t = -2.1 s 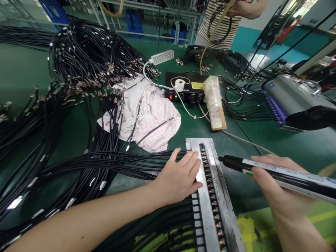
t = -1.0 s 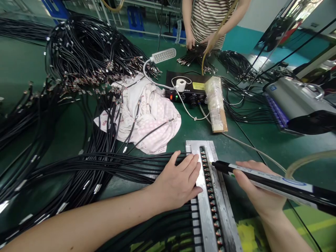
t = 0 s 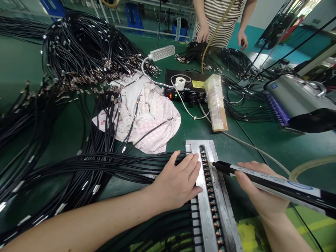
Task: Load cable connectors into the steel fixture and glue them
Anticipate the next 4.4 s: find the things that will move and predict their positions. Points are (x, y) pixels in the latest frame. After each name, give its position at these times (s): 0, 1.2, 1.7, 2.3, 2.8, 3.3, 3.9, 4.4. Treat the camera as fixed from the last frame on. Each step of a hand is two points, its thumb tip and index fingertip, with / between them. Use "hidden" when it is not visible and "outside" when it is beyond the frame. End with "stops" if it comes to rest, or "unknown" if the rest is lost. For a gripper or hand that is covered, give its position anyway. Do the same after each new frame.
black and white glue dispenser pen: (276, 184) (278, 189) (277, 190) (278, 191) (285, 198) (281, 195) (280, 197) (291, 202)
left hand: (202, 188)/(201, 164) (202, 187)/(203, 168) (202, 188)/(202, 168) (202, 188)/(202, 168) (201, 187)/(202, 172) stops
right hand: (234, 168)/(236, 165) (235, 171)/(237, 169) (237, 173)/(238, 170) (236, 174)/(239, 171) (240, 178)/(244, 175) (237, 177)/(239, 174) (237, 178)/(239, 176) (250, 184)/(254, 179)

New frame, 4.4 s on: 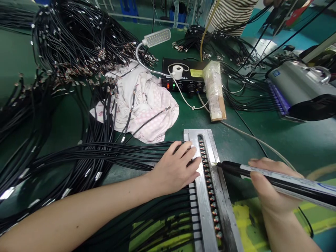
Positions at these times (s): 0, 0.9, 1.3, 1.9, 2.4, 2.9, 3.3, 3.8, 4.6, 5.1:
black and white glue dispenser pen: (284, 182) (277, 182) (278, 181) (289, 188) (282, 185) (281, 186) (280, 187) (313, 214) (287, 197) (288, 200)
right hand: (246, 168)/(250, 163) (234, 168)/(239, 164) (236, 167)/(239, 164) (253, 174)/(261, 168) (235, 170)/(238, 167) (236, 172)/(239, 168) (235, 171)/(237, 168) (266, 191)/(270, 181) (238, 177)/(241, 175) (240, 180)/(243, 176)

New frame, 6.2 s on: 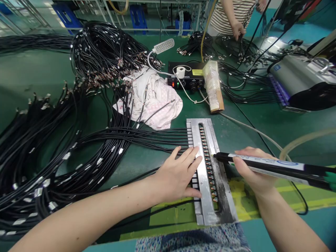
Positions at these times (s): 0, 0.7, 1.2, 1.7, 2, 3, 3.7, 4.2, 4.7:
black and white glue dispenser pen: (272, 167) (275, 168) (280, 172) (275, 170) (276, 171) hidden (279, 182) (279, 184) (280, 185)
left hand: (204, 198)/(201, 158) (204, 198)/(201, 158) (213, 215)/(204, 174) (208, 207)/(204, 173) (207, 203)/(204, 173) (209, 207)/(206, 182) stops

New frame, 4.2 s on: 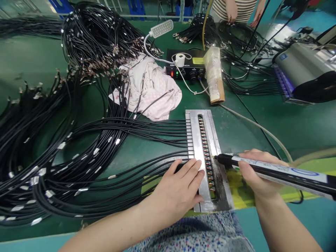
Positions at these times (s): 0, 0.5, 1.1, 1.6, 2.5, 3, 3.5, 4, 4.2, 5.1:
black and white glue dispenser pen: (278, 173) (279, 174) (280, 181) (279, 182) (284, 187) (281, 186) (285, 188) (285, 187) (286, 188) (289, 193)
left hand: (205, 198)/(204, 173) (204, 197)/(204, 172) (206, 197)/(205, 181) (205, 196)/(205, 181) (204, 196)/(205, 180) (205, 197)/(205, 181) stops
right hand: (236, 160)/(241, 156) (237, 161)/(243, 156) (237, 166)/(241, 160) (239, 168)/(244, 161) (246, 176)/(249, 168) (240, 171)/(244, 166) (240, 173)/(244, 170) (240, 172)/(244, 169) (240, 172)/(245, 168) (242, 176)/(246, 173)

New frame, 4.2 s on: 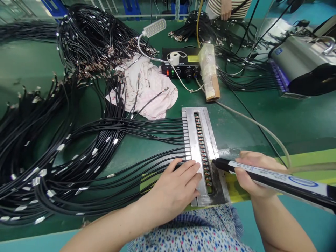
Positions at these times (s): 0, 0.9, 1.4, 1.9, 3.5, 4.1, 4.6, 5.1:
black and white glue dispenser pen: (277, 179) (279, 184) (278, 183) (284, 185) (283, 189) (282, 189) (280, 190) (285, 193)
left hand: (201, 191)/(201, 176) (201, 191)/(202, 178) (201, 191)/(202, 178) (201, 191)/(202, 179) (201, 192)/(204, 184) (202, 194)/(202, 186) (202, 194)/(203, 186) (203, 201)/(204, 197)
right hand: (234, 166)/(238, 161) (236, 170)/(239, 166) (237, 170)/(240, 167) (247, 173)/(247, 167) (248, 179)/(249, 172) (240, 178)/(241, 178) (241, 182)/(242, 179) (248, 185)/(249, 182)

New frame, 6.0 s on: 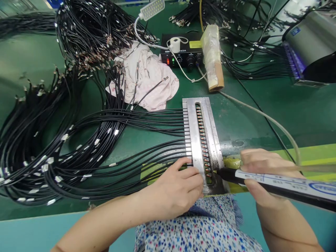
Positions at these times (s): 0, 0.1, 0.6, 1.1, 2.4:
black and white glue dispenser pen: (284, 185) (283, 184) (283, 184) (292, 188) (288, 188)
left hand: (201, 190)/(197, 192) (202, 190)/(197, 192) (201, 191)/(198, 192) (205, 198)/(204, 191) (201, 195)/(205, 191)
right hand: (242, 179)/(243, 177) (242, 179)/(242, 177) (242, 178)/(243, 177) (250, 183)/(250, 179) (247, 181)/(247, 178)

